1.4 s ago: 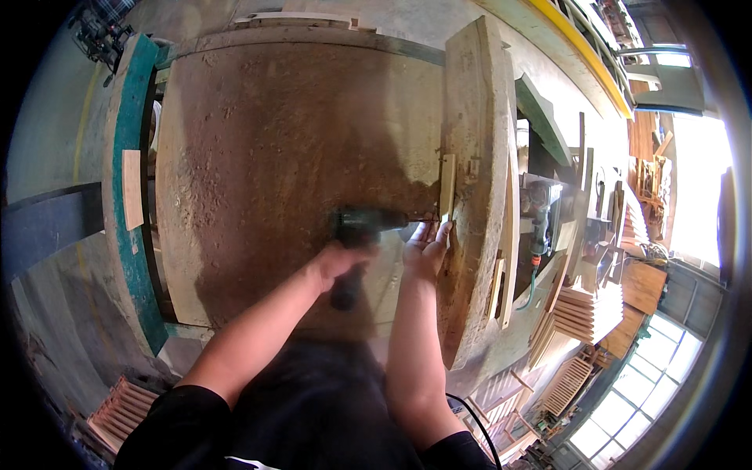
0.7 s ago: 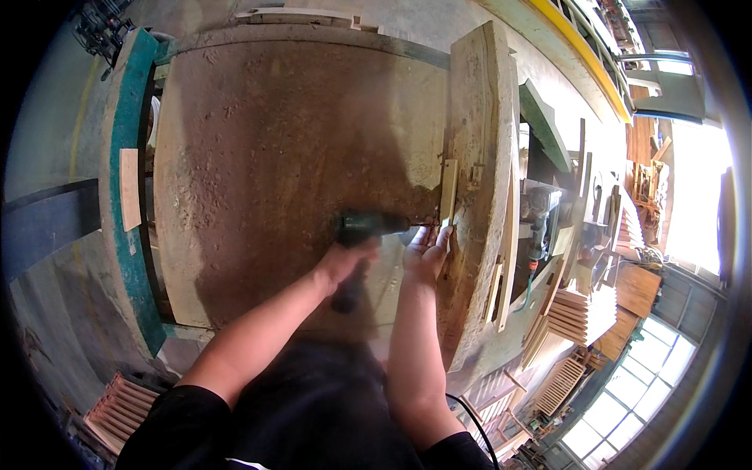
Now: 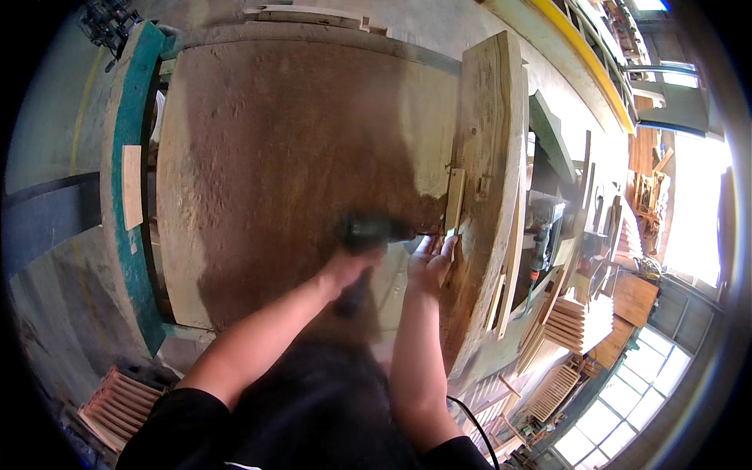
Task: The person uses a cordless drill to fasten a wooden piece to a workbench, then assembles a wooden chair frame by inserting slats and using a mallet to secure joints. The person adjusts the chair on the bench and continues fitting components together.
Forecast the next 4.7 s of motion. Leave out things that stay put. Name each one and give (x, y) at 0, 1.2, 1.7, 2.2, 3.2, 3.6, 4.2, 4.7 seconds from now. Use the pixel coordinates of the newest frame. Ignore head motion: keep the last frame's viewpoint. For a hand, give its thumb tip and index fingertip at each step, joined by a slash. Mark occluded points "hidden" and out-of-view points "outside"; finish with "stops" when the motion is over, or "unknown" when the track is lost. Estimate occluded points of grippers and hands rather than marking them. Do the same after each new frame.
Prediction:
teal cordless drill: (365, 237) (367, 240) (370, 239) (370, 241) (368, 241) (374, 241) (390, 241) (394, 245)
left hand: (386, 250)/(378, 256) (388, 251)/(381, 257) (391, 252)/(386, 257) (390, 255)/(385, 259) (393, 255)/(384, 260) (395, 255)/(387, 254) (405, 252)/(398, 248) (407, 260)/(399, 259)
right hand: (448, 235)/(448, 230) (461, 240)/(449, 231) (456, 240)/(448, 230) (456, 246)/(447, 237) (460, 245)/(444, 240) (446, 248)/(445, 244) (463, 169)/(467, 165) (474, 171)/(477, 168)

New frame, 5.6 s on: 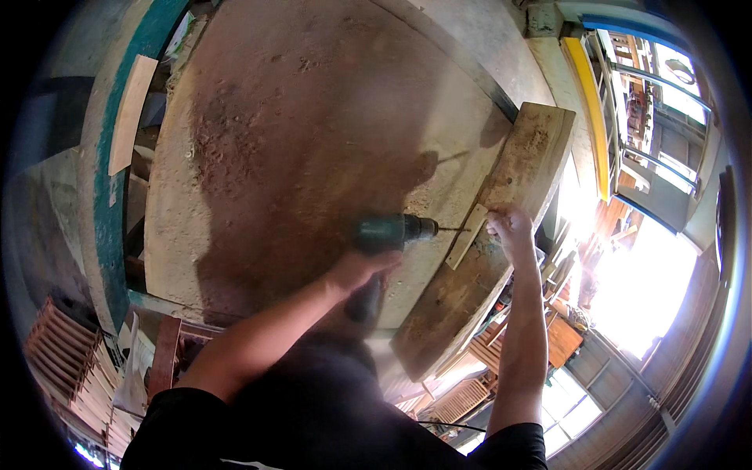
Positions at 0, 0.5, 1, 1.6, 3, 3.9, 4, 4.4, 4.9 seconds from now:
teal cordless drill: (381, 239) (381, 228) (391, 212) (395, 200) (424, 183) (421, 184) (421, 180) (419, 184) (421, 189)
small metal screw: hidden (474, 219) (475, 210) stops
left hand: (400, 259)/(397, 259) (404, 245)/(397, 252) (412, 227)/(405, 233) (415, 219)/(406, 230) (439, 201)/(428, 212) (435, 211)/(428, 212) (432, 210)/(424, 211) (430, 210)/(421, 213) (433, 211)/(425, 208)
right hand: (491, 215)/(490, 210) (481, 219)/(475, 219) (482, 213)/(479, 211) (481, 211)/(480, 204) (497, 203)/(491, 202) (530, 197)/(548, 184) (535, 196)/(552, 184) stops

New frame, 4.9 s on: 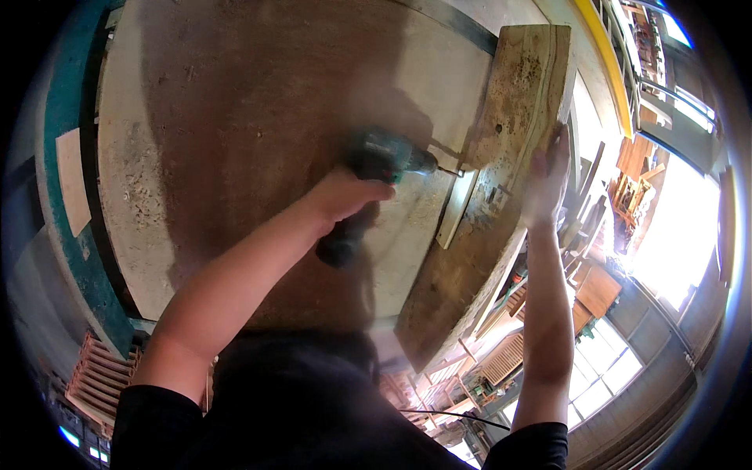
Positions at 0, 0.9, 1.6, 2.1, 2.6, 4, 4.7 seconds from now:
teal cordless drill: (377, 162) (370, 158) (371, 157) (371, 158) (374, 158) (373, 172) (373, 183)
left hand: (396, 189)/(389, 185) (391, 189)/(387, 183) (393, 188)/(389, 180) (392, 192)/(389, 187) (391, 187)/(390, 181) (391, 204)/(386, 196) (398, 212)/(385, 207)
right hand: (540, 148)/(565, 128) (542, 148)/(567, 129) (542, 149)/(568, 129) (541, 152)/(563, 129) (545, 155)/(565, 129) (542, 177)/(569, 135) (547, 168)/(563, 138)

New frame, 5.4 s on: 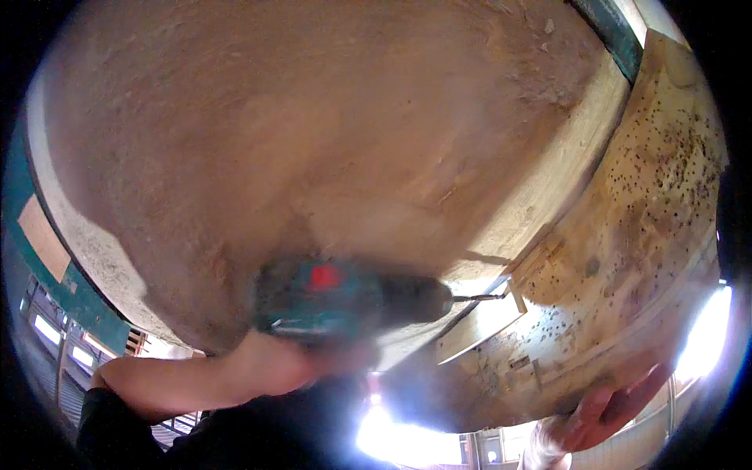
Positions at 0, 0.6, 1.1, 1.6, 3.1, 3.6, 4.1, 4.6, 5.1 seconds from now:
teal cordless drill: (335, 303) (324, 320) (327, 291) (310, 315) (335, 308) (325, 320) (326, 317) (324, 323) (330, 318)
left hand: (375, 364)/(364, 343) (350, 369)/(350, 347) (354, 347)/(345, 328) (338, 349)/(332, 338) (357, 342)/(351, 333) (350, 350)/(341, 340) (346, 352)/(342, 340) (347, 359)/(343, 345) (351, 355)/(348, 343)
right hand: (605, 415)/(677, 348) (608, 359)/(672, 308) (620, 334)/(675, 303) (634, 302)/(675, 281) (482, 388)/(528, 395) (468, 391)/(523, 396) stops

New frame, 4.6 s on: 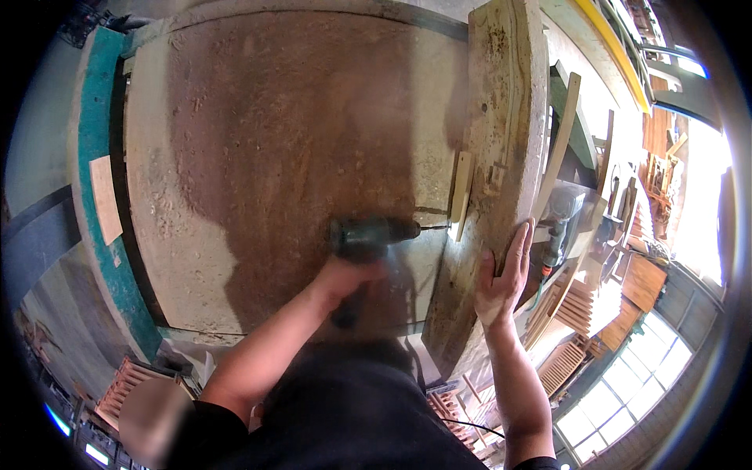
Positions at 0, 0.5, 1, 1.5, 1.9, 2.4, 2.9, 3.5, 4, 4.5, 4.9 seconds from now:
teal cordless drill: (362, 241) (365, 240) (361, 243) (326, 298) (424, 420) (462, 406) (519, 375) (611, 271) hidden hidden hidden
left hand: (387, 269)/(380, 261) (389, 268)/(383, 261) (385, 269)/(378, 264) (360, 318)/(355, 316) (415, 437)/(428, 421) (464, 422)/(470, 399) (531, 376)/(530, 358) (504, 350)/(504, 354) (496, 356)/(489, 358) (482, 367)/(474, 366) (452, 379)/(449, 374)
right hand: (495, 253)/(527, 224) (493, 252)/(529, 222) (491, 256)/(527, 224) (424, 334)/(450, 315) (395, 421)/(418, 411) (447, 410)/(457, 408) (508, 385)/(513, 378) (603, 284)/(602, 282) (605, 268)/(610, 263) (546, 282)/(548, 274) (486, 317)/(484, 314)

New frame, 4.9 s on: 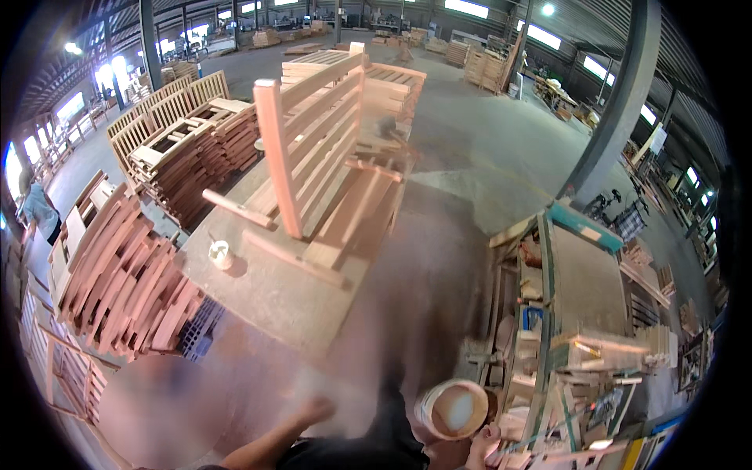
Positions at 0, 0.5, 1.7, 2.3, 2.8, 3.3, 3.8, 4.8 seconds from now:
slatted wooden chair back panel: (315, 139) (315, 139) (306, 133) (284, 115) (330, 82) (301, 148) (297, 161) (300, 177)
left hand: (334, 406)/(331, 405) (328, 305)/(319, 305) (326, 171)/(321, 175) (310, 145)/(308, 148) (317, 38)/(325, 6) (338, 81)/(344, 65) (331, 102)/(335, 85) (338, 114)/(344, 93)
right hand: (483, 428)/(488, 424) (461, 251)/(464, 248) (321, 93)/(311, 78) (351, 47)/(351, 29) (362, 83)/(362, 81) (341, 185)/(343, 195) (336, 201)/(335, 210) (341, 199)/(342, 206)

